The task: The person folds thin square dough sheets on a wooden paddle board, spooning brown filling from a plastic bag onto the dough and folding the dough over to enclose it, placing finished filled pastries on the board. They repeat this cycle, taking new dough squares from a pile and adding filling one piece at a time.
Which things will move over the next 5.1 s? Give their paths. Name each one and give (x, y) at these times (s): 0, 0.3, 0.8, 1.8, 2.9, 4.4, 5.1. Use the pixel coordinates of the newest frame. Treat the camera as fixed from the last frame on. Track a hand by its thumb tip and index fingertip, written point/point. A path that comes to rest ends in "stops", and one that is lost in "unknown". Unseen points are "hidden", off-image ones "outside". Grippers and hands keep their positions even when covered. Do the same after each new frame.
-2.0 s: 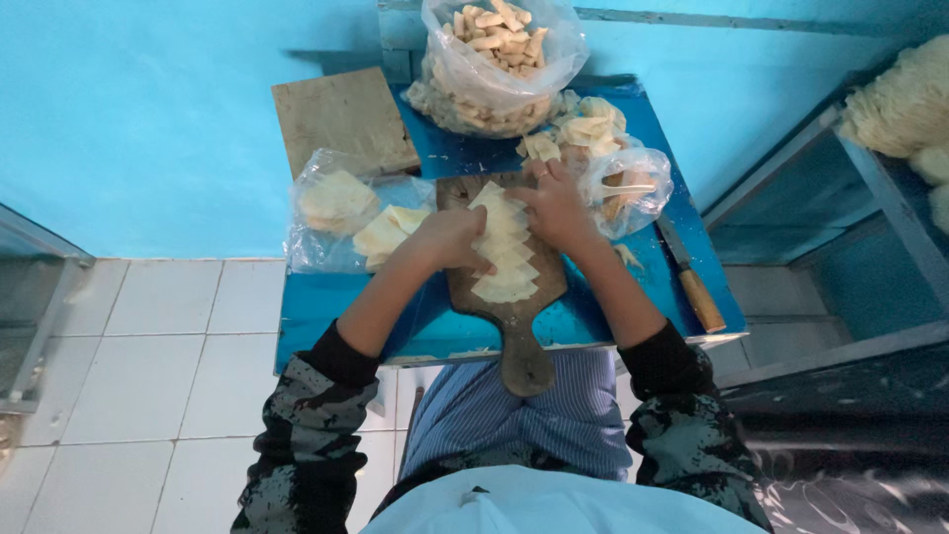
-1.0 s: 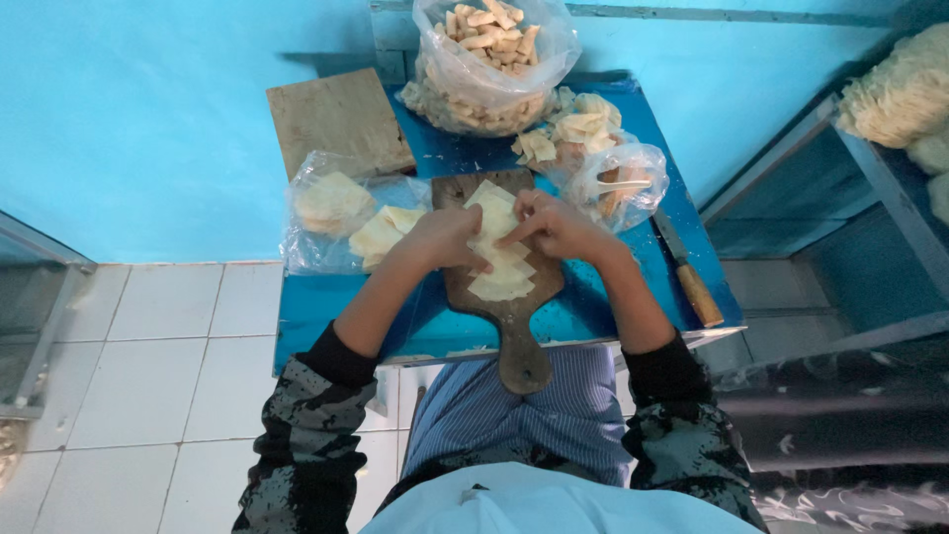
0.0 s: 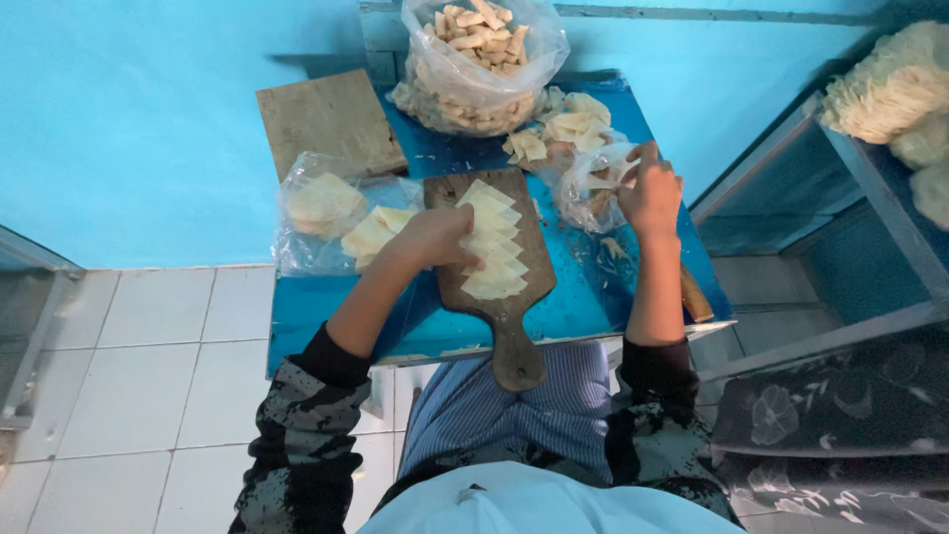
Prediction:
small plastic bag of brown filling: (598, 188) (601, 187) (595, 173) (595, 176) (587, 165) (581, 172) (583, 177)
left hand: (478, 267)/(462, 230) (480, 258)/(461, 230) (559, 186)/(533, 177) (571, 175)/(550, 176) (548, 104)/(559, 123) (573, 133)/(567, 148) (560, 205)/(550, 151)
right hand: (618, 183)/(634, 154) (628, 171)/(680, 141) (638, 147)/(687, 111) (619, 165)/(683, 115) (653, 132)/(642, 131) (634, 136)/(652, 114) (608, 210)/(615, 178)

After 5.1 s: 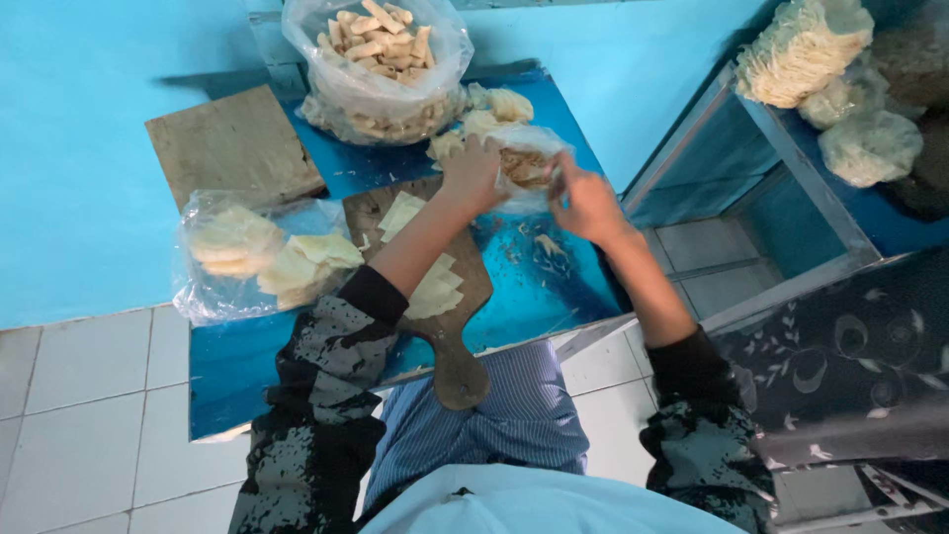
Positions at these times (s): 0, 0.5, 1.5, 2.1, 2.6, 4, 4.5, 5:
white plastic spoon: hidden (542, 157) (537, 165) (549, 167) (544, 164) (553, 168) (555, 167) (487, 261)
left hand: (507, 198)/(489, 145) (507, 177)/(512, 140) (472, 241)/(475, 207) (430, 249)/(425, 238) (433, 251)/(427, 241) (437, 262)/(426, 258) (440, 290)/(417, 272) (432, 301)/(420, 285)
right hand: (552, 198)/(554, 166) (548, 152)/(566, 126) (561, 148)/(579, 127) (590, 145)/(611, 126) (568, 144)/(585, 125) (596, 143)/(612, 128) (595, 148)/(618, 131) (528, 234)/(543, 215)

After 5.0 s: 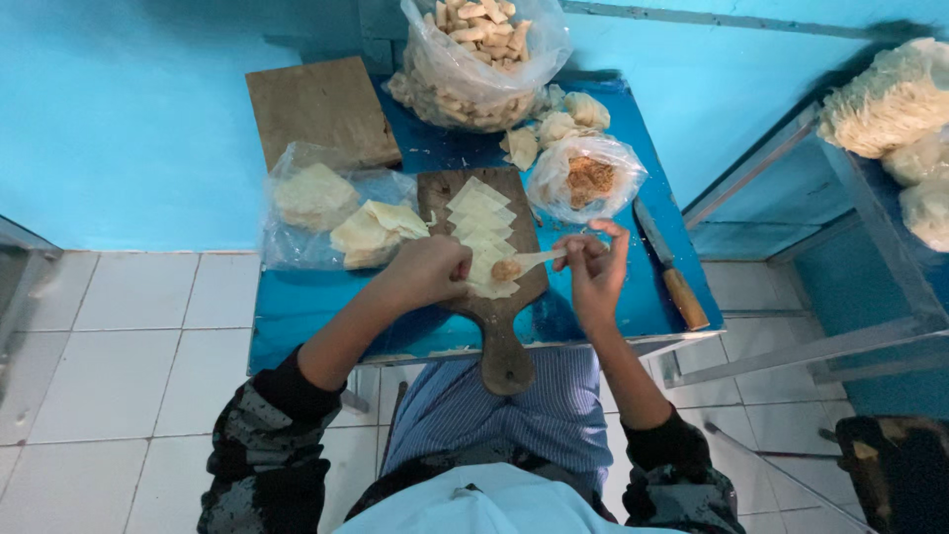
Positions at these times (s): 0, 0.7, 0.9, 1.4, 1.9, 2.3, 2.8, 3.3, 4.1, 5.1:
white plastic spoon: (528, 263) (512, 275) (511, 271) (609, 178) stops
left hand: (465, 292)/(457, 275) (467, 274)/(465, 271) (472, 276)/(470, 271) (484, 279)/(481, 269) (487, 283)/(485, 276) (488, 283)/(484, 275) (487, 285)/(490, 272) (483, 304)/(478, 283) (482, 276)/(483, 272) (481, 270)/(484, 266)
right hand: (572, 243)/(591, 227) (547, 277)/(563, 266) (556, 274)/(573, 265) (646, 181)/(670, 156) (518, 286)/(535, 243) (510, 282)/(535, 232) (500, 294)/(515, 243) (503, 293)/(506, 243) (503, 277)/(507, 228) (506, 269)/(491, 224)

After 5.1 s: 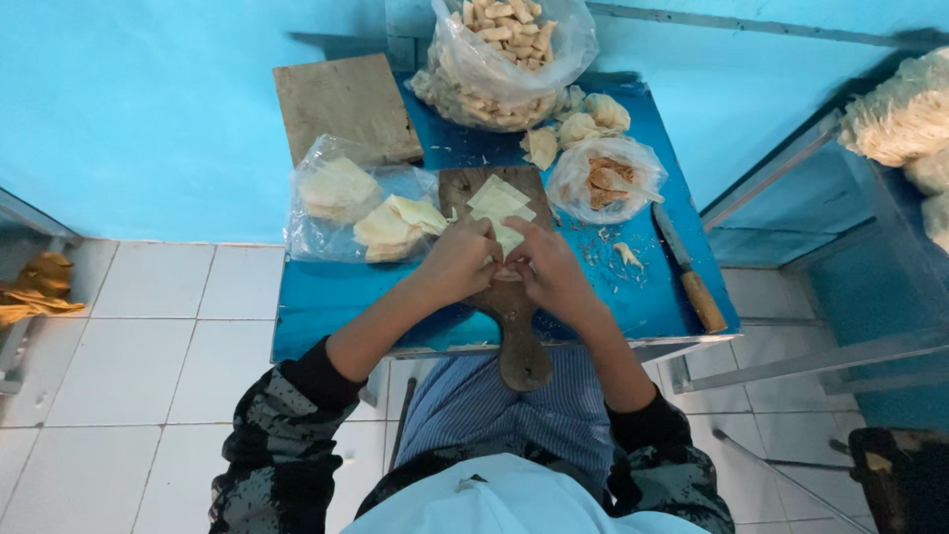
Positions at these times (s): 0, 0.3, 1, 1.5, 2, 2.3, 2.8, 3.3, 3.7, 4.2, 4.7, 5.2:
white plastic spoon: (627, 184) (627, 184) (627, 184) (627, 184) (627, 184) (627, 184) (621, 177) (617, 172) (614, 169) (624, 174) (554, 214) (519, 242)
thin square dough sheet: (506, 273) (505, 269) (504, 261) (504, 259) (513, 235) (539, 218) hidden hidden hidden hidden hidden hidden
left hand: (493, 269)/(496, 265) (495, 270)/(493, 263) (490, 268)/(494, 253) (492, 257)/(490, 254) (508, 249)/(508, 205) (518, 245)/(502, 191) (512, 237)/(501, 197) (507, 238)/(495, 206) (503, 239)/(491, 213) (490, 246)/(477, 230) (478, 271)/(464, 260) (482, 252)/(480, 239)
right hand: (518, 269)/(505, 223) (508, 276)/(509, 232) (518, 267)/(502, 224) (520, 270)/(512, 230) (517, 240)/(545, 192) (545, 227)/(581, 186) (622, 89)/(645, 48) (617, 196)/(643, 172) (631, 166)/(650, 141) (649, 168)/(679, 150) (586, 200)/(603, 169) (541, 220)/(549, 189)

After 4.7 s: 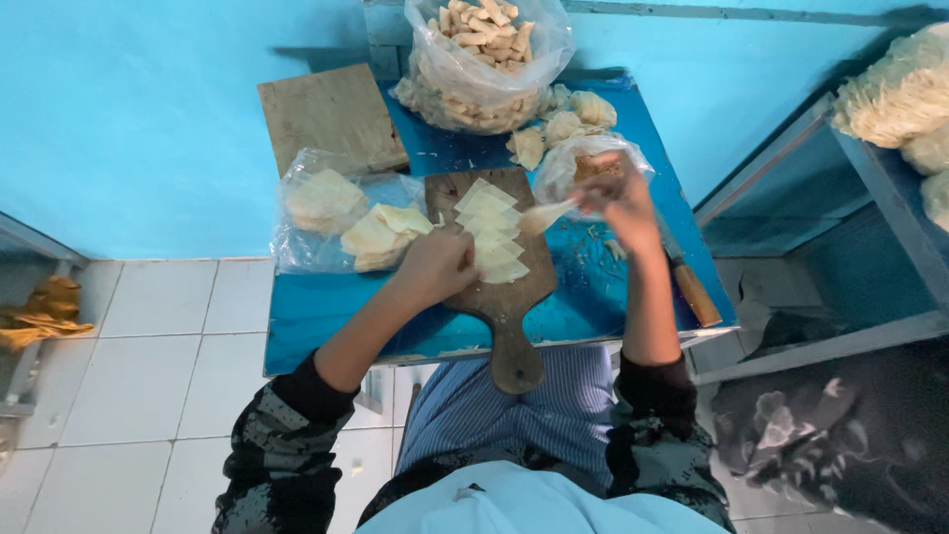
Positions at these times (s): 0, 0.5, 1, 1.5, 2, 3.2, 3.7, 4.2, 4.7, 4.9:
white plastic spoon: (552, 212) (517, 242) (517, 242) (516, 243) (513, 244) (513, 244) (512, 246) (556, 201) (602, 184) (622, 177)
left hand: (477, 274)/(463, 263) (479, 255)/(477, 242) (491, 263)/(495, 254) (491, 270)/(493, 249) (479, 267)/(478, 239) (481, 261)/(477, 237) (479, 265)/(476, 240) (486, 267)/(487, 241) (490, 274)/(496, 246) (494, 274)/(495, 253)
right hand: (582, 197)/(597, 165) (537, 220)/(543, 188) (534, 222)/(541, 191) (537, 220)/(547, 188) (537, 228)/(544, 215) (540, 230)/(547, 205) (535, 233)/(544, 208) (594, 189)/(611, 168) (575, 191)/(585, 163) (528, 273)/(522, 229)

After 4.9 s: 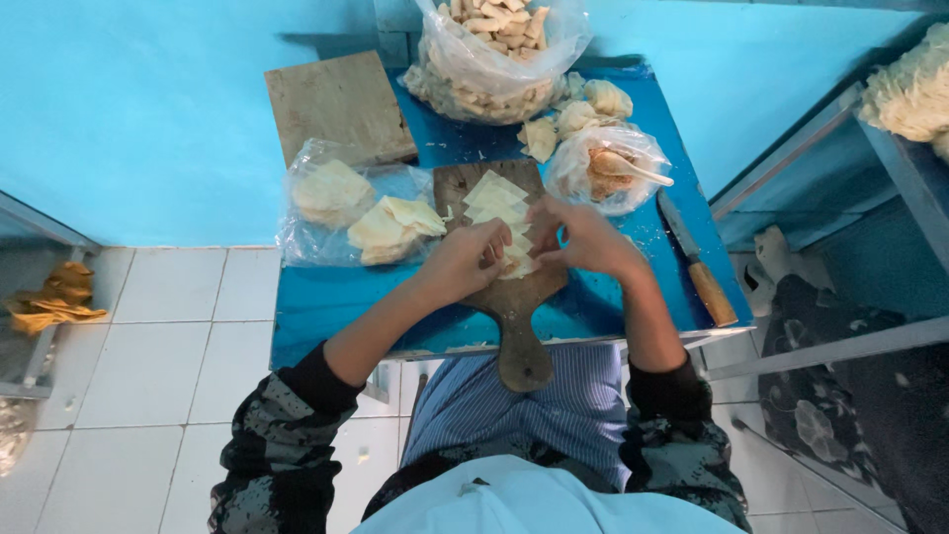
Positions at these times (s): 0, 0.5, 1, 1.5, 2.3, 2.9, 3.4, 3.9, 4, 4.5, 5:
left hand: (502, 267)/(504, 245) (500, 267)/(504, 265) (501, 261)/(503, 241) (505, 263)/(503, 258) (505, 262)/(503, 242) (502, 264)/(510, 250) (501, 263)/(508, 261) (513, 268)/(509, 262) (509, 266)/(511, 260) (499, 259)/(506, 254) (506, 259)/(505, 253)
right hand: (537, 266)/(531, 221) (528, 261)/(520, 221) (524, 258)/(519, 216) (535, 264)/(532, 219) (520, 256)/(520, 216) (520, 261)/(518, 219) (522, 269)/(517, 233) (523, 267)/(519, 229) stops

